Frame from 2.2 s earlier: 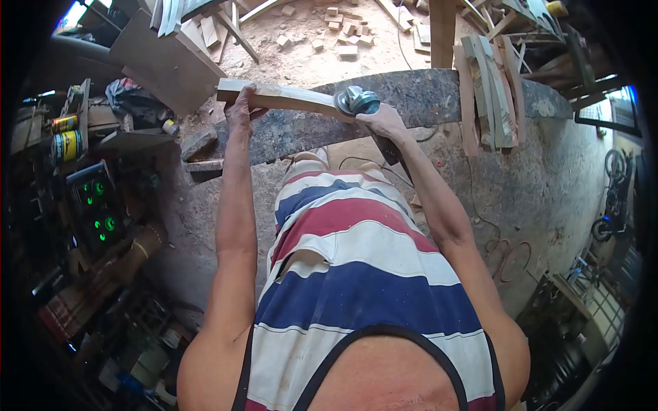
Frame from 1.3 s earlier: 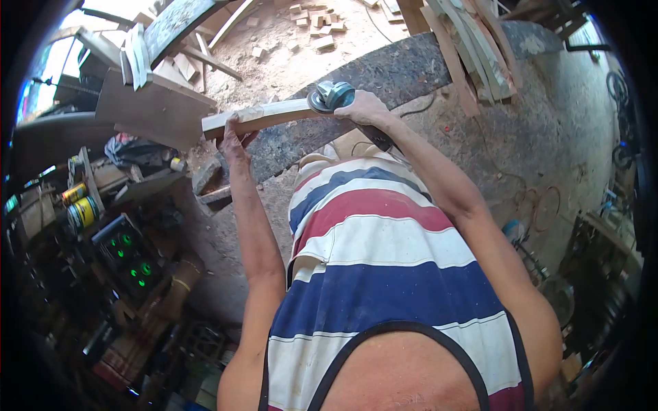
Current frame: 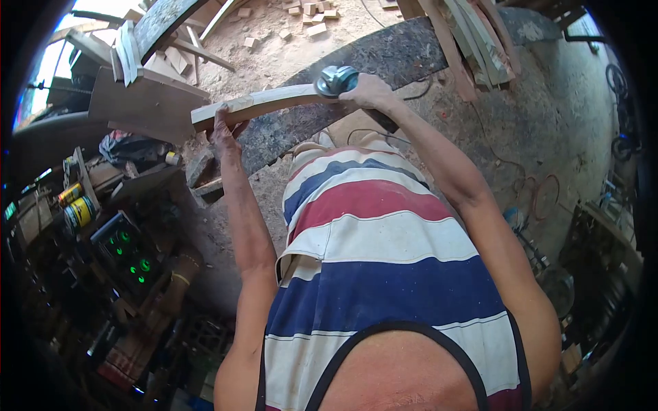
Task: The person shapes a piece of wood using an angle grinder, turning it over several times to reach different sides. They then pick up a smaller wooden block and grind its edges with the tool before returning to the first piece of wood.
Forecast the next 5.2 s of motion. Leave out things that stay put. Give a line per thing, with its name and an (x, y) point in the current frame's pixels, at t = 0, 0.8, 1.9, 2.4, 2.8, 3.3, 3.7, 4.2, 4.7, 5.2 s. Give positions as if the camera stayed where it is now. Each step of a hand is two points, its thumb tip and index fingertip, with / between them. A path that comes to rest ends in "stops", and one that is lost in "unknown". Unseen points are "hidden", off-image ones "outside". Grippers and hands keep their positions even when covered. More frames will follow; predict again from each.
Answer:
left hand: (224, 106)/(223, 106) (225, 99)/(224, 100) (226, 95)/(224, 97) (225, 96)/(220, 98) (226, 100)/(225, 101) (225, 102)/(222, 103) (226, 103)/(223, 104) (226, 98)/(221, 99) (223, 92)/(222, 94) (224, 86)/(223, 89)
right hand: (341, 99)/(358, 90) (343, 95)/(362, 85) (341, 100)/(359, 98) (338, 96)/(352, 95) (331, 98)/(350, 94) (337, 97)/(357, 90) (344, 95)/(361, 84) (328, 100)/(348, 97) (351, 92)/(368, 87) (353, 91)/(370, 87)

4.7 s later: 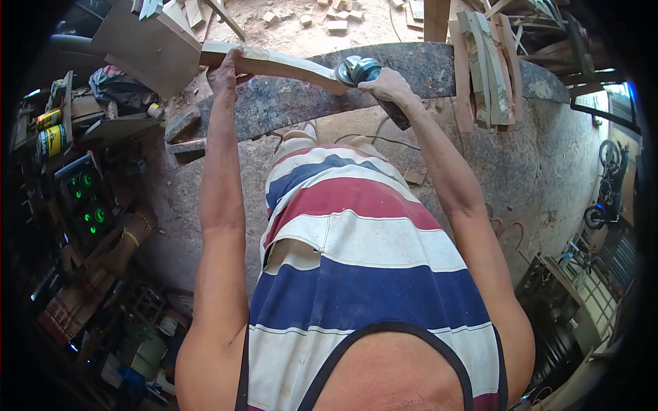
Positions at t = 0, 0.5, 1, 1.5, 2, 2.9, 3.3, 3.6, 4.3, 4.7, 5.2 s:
teal angle grinder: (377, 88) (378, 88) (394, 147) (363, 176) (353, 171) (354, 173) (356, 174) (355, 165) (355, 172) (353, 169) (354, 175)
curved pale wooden piece: (277, 65) (279, 61) (321, 74) (329, 98) (328, 101) (329, 102) (329, 101) (329, 100) (330, 100) (329, 102) (328, 107)
left hand: (238, 49)/(235, 51) (242, 43)/(239, 47) (326, 27)/(313, 35) (344, 70)/(321, 51) stops
right hand: (361, 89)/(378, 90) (363, 88)/(380, 90) (387, 137)/(388, 145) (359, 170)/(358, 180) (346, 165)/(346, 174) (348, 167)/(349, 174) (349, 168)/(350, 177) (349, 158)/(349, 167) (348, 167)/(349, 173) (346, 163)/(346, 172) (348, 170)/(350, 176)

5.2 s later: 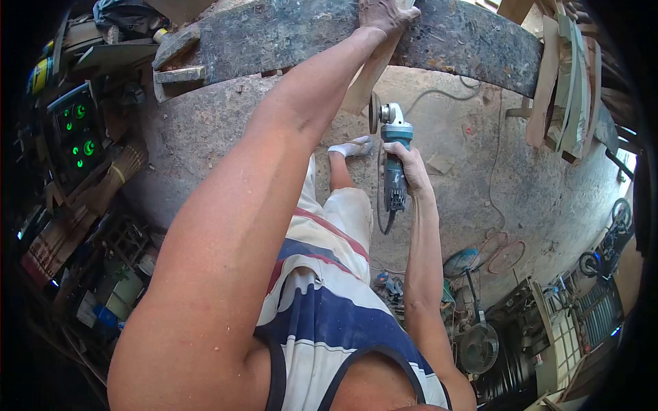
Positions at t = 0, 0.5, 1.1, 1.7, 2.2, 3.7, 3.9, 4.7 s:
teal angle grinder: (395, 154) (396, 133) (394, 136) (397, 139) (391, 149) (393, 158) (392, 157) (436, 222)
curved pale wooden piece: (378, 53) (377, 49) (378, 44) (378, 56) (376, 59) (377, 63) (381, 57) (398, 17)
left hand: (416, 11)/outside (415, 12)/outside (414, 12)/outside (412, 22)/outside (411, 21)/outside (413, 19)/outside (413, 21)/outside (390, 26)/(398, 5)
right hand: (389, 146)/(387, 154) (392, 121)/(385, 130) (390, 123)/(385, 126) (395, 125)/(386, 133) (386, 138)/(381, 148) (387, 147)/(384, 156) (388, 146)/(381, 154) (433, 210)/(430, 217)

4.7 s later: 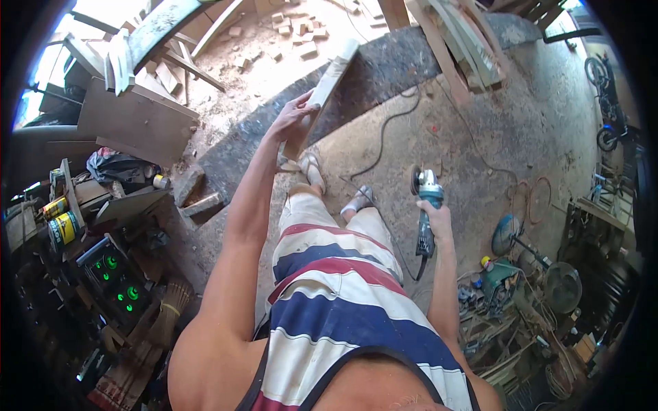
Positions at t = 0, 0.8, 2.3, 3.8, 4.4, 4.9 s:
teal angle grinder: (429, 209) (393, 154) (316, 127) (308, 122) (302, 128) (309, 121)
curved pale wooden piece: (320, 97) (281, 114) (269, 132) stops
left hand: (318, 107)/(315, 87) (248, 155)/(250, 150) (251, 165)/(241, 147) stops
right hand: (420, 202)/(423, 209) (378, 151)/(387, 149) (303, 145)/(322, 125) (299, 145)/(313, 117) (292, 148)/(305, 128) (301, 141)/(315, 120)

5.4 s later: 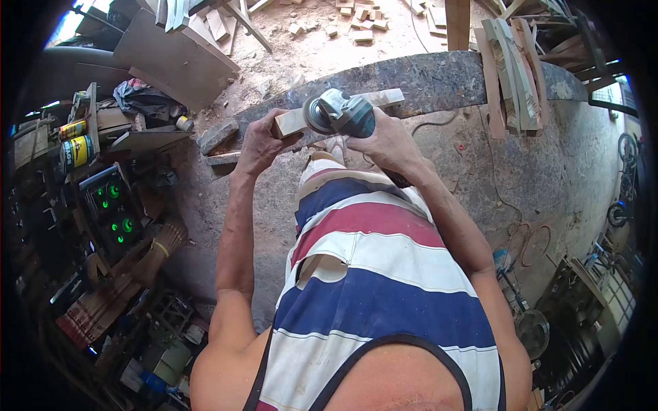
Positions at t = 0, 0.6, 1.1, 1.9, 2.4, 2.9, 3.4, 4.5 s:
teal angle grinder: (361, 123) (381, 120) (372, 129) (362, 126) (369, 124) (392, 116) (369, 118) (447, 143)
left hand: (302, 136)/(295, 116) (302, 137)/(295, 117) (300, 137)/(294, 120) (301, 135)/(293, 117) (302, 137)/(294, 119) (304, 137)/(296, 119) (303, 136)/(296, 118) (277, 128)/(279, 125)
right hand: (352, 143)/(363, 118) (370, 136)/(388, 118) (363, 146)/(377, 128) (352, 144)/(362, 126) (363, 142)/(376, 117) (382, 132)/(392, 115) (363, 136)/(373, 115) (435, 137)/(441, 140)

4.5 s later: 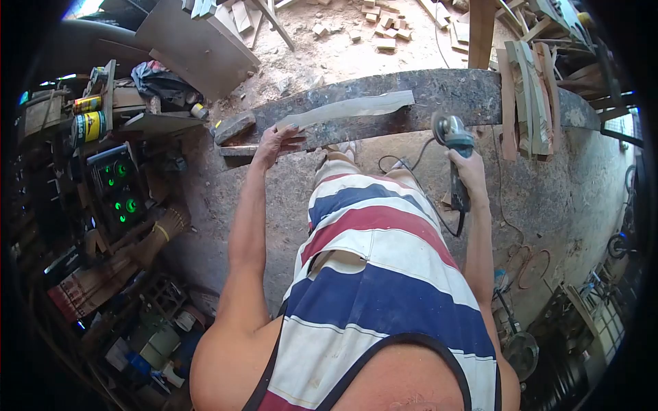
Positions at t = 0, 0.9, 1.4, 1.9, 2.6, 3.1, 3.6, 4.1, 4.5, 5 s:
teal angle grinder: (460, 159) (464, 169) (460, 216) (425, 197) (428, 172) (426, 175) (430, 177) stops
curved pale wooden piece: (344, 109) (364, 83) (395, 113) (420, 134) stops
left hand: (295, 126)/(297, 124) (333, 83)/(324, 70) (411, 120)/(421, 102) (418, 144)/(429, 126) (421, 136)/(425, 126) stops
right hand: (449, 152)/(454, 156) (454, 165)/(458, 167) (459, 205)/(457, 210) (430, 191)/(419, 191) (436, 165)/(424, 164) (433, 167)/(421, 168) (436, 169)/(424, 170) (442, 171)/(430, 173) (440, 174)/(427, 176) (438, 173)/(423, 174)

